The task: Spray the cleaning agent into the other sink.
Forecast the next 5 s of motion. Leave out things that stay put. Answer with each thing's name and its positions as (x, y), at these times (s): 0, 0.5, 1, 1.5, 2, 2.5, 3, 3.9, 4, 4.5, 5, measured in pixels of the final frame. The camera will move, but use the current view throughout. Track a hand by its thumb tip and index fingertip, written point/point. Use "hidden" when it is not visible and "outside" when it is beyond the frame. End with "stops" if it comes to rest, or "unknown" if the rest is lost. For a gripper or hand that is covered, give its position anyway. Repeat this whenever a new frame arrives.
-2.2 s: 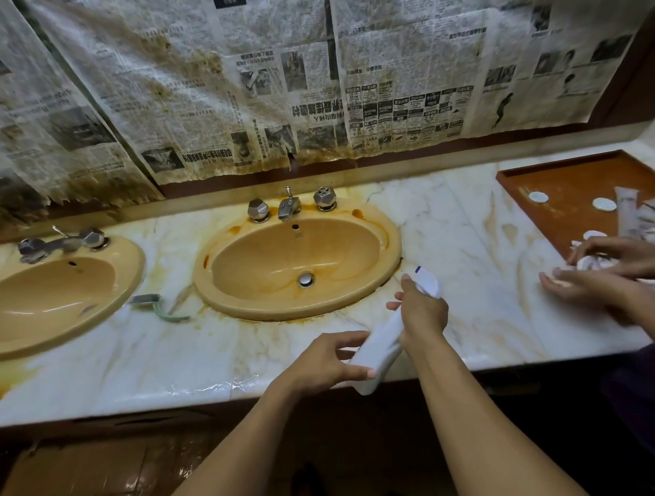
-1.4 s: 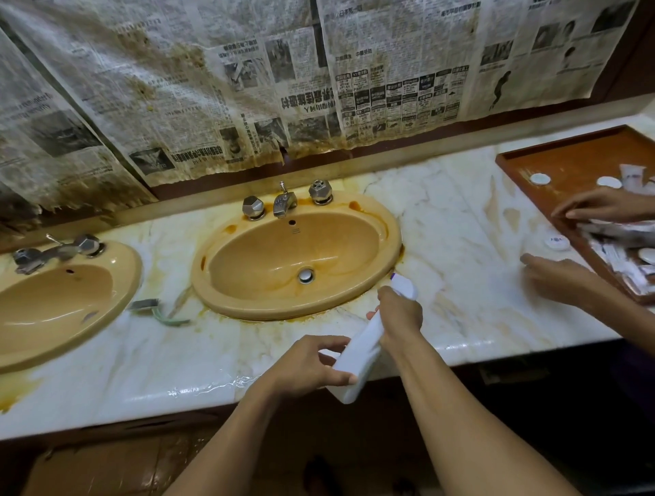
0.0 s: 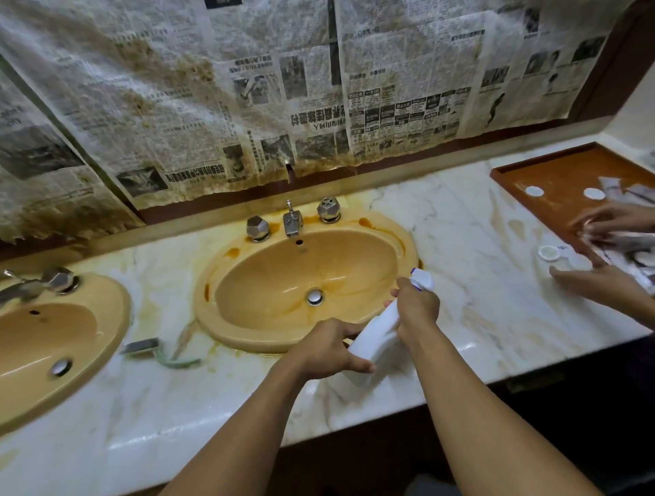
white spray bottle with purple nozzle: (383, 328) (410, 290) (401, 272) (397, 262) (381, 263) (427, 303) (405, 326) (142, 373) (130, 375) (114, 384) (133, 383)
light green scrub brush: (159, 354) (159, 354) (159, 354) (159, 354) (159, 354) (159, 354) (159, 354) (159, 354) (159, 354) (159, 354) (189, 336)
left hand: (373, 369)/(383, 336) (415, 325)/(414, 301) (414, 300)/(405, 270) (413, 287)/(398, 257) (392, 292)/(381, 260) (301, 345)/(277, 324) (263, 374)/(218, 363) (148, 436)/(105, 411) (141, 440)/(98, 412) stops
right hand: (401, 282)/(398, 287) (417, 254)/(412, 256) (401, 227)/(394, 230) (392, 219)/(391, 225) (373, 216)/(371, 226) (393, 263)/(393, 267) (352, 297)/(358, 299) (99, 381)/(105, 346) (85, 386)/(93, 350) (95, 408)/(83, 350) (148, 399)/(121, 358)

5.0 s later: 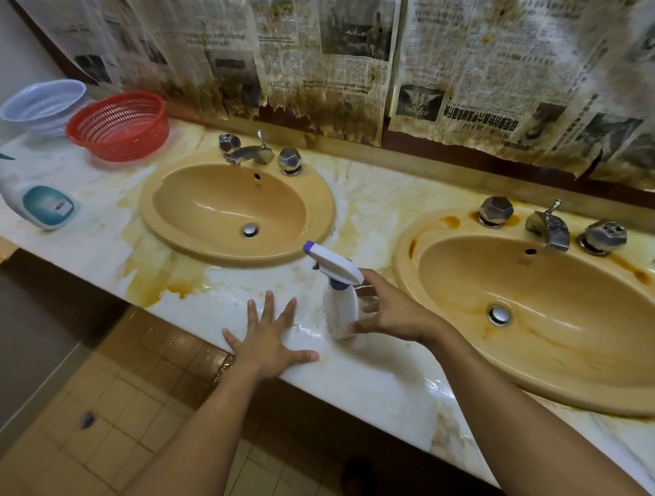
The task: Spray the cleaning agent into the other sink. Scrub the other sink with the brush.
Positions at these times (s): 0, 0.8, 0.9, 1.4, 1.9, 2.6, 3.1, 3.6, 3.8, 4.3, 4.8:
light green scrub brush: (363, 273) (442, 282) (482, 295) (603, 370) (534, 342) (539, 341) (542, 290) (533, 296) (519, 306) (520, 310) (539, 270)
left hand: (319, 353)/(292, 297) (340, 376)/(341, 373) (375, 376)/(376, 375) (454, 338)/(405, 303) (451, 335)/(415, 299) (445, 326)/(417, 294) stops
right hand: (354, 329)/(345, 275) (475, 312)/(480, 319) (525, 319)/(531, 326) outside/(646, 378) (582, 344)/(576, 345) (576, 334)/(563, 336) (595, 300)/(573, 288) (578, 305)/(558, 293) (558, 313)/(538, 297) (557, 320)/(539, 305) (581, 290)/(567, 267)

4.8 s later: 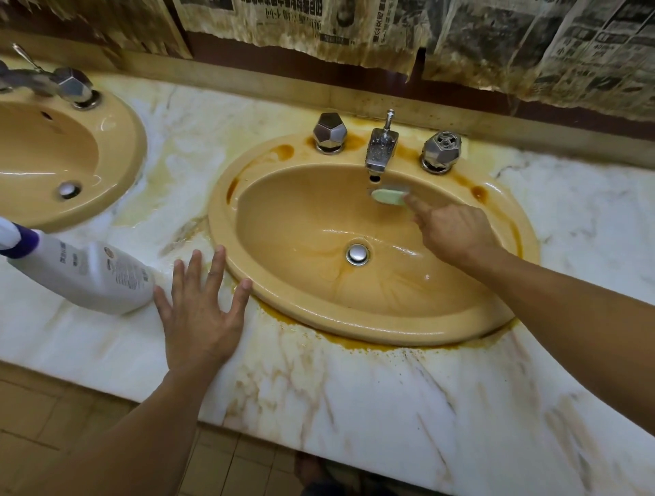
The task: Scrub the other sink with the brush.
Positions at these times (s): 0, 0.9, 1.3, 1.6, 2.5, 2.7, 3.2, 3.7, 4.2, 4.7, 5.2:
light green scrub brush: (395, 198) (396, 208) (388, 248) (395, 271) (391, 286) (424, 290) (423, 293) (412, 290) (420, 292) (397, 287) (395, 298)
left hand: (243, 280)/(216, 246) (232, 283)/(210, 255) stops
right hand: (417, 216)/(406, 191) (418, 220)/(407, 200) (401, 248)/(397, 248) (408, 265)/(401, 268) (404, 287)/(396, 290) (439, 282)/(433, 287) (430, 289)/(436, 287) (415, 283)/(425, 285) (424, 283)/(436, 288) (408, 282)/(415, 285) (411, 290)/(423, 292)

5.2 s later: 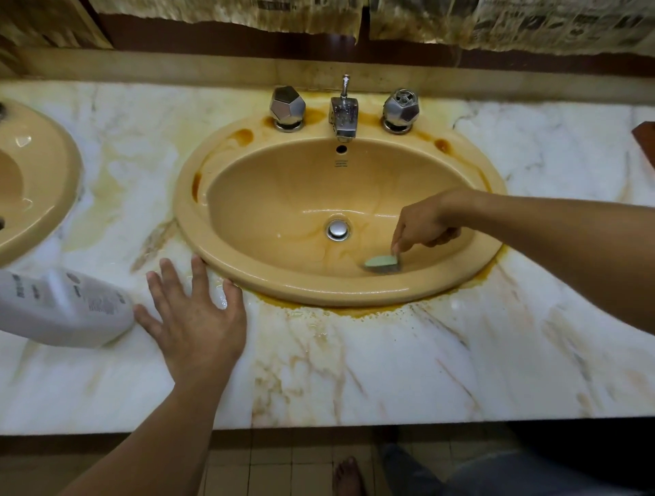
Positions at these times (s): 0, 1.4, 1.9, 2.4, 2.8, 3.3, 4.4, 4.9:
light green scrub brush: (387, 261) (427, 253) (383, 260) (337, 263) (445, 224) (446, 223) (376, 181) (368, 185)
right hand: (401, 249)/(411, 249) (433, 238)/(437, 237) (392, 250)/(393, 251) (355, 255)/(347, 260) (455, 215)/(462, 219) (469, 211)/(464, 221) (404, 183)/(387, 170) (391, 184)/(374, 169)

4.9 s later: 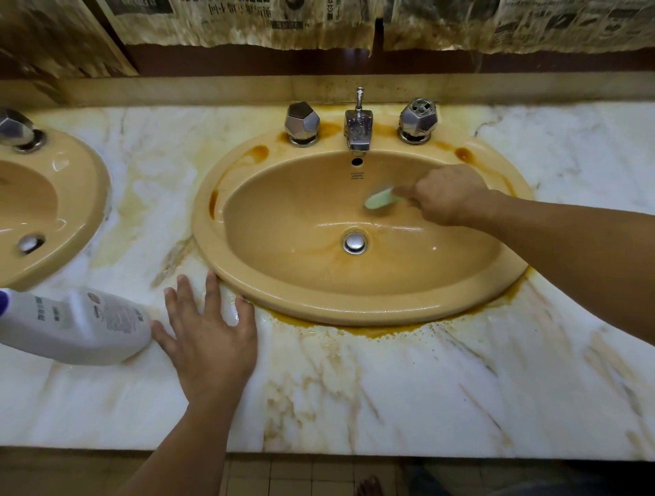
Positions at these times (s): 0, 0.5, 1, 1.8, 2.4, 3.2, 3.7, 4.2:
light green scrub brush: (385, 197) (382, 179) (470, 210) (469, 251) (433, 273) (375, 250) (393, 255) (380, 277)
right hand: (408, 196)/(391, 181) (406, 179)/(387, 163) (481, 204)/(490, 208) (491, 232)/(490, 239) (450, 257)/(444, 264) (385, 251)/(379, 254) (407, 254)/(399, 259) (394, 272)/(386, 282)

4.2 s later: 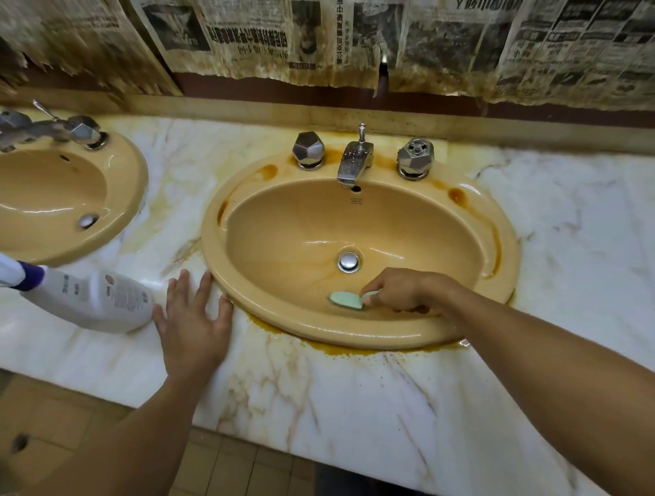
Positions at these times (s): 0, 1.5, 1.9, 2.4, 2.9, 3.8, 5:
light green scrub brush: (353, 300) (293, 247) (281, 270) (319, 290) (326, 262) (290, 273) (393, 308)
left hand: (224, 297)/(206, 275) (283, 254)/(274, 268) (269, 265)/(258, 265) (306, 284)/(302, 283) (312, 265)/(310, 272) (295, 265)/(280, 257) (383, 308)/(389, 307)
right hand: (365, 298)/(359, 305) (534, 280)/(543, 253) (536, 290)/(533, 268) stops

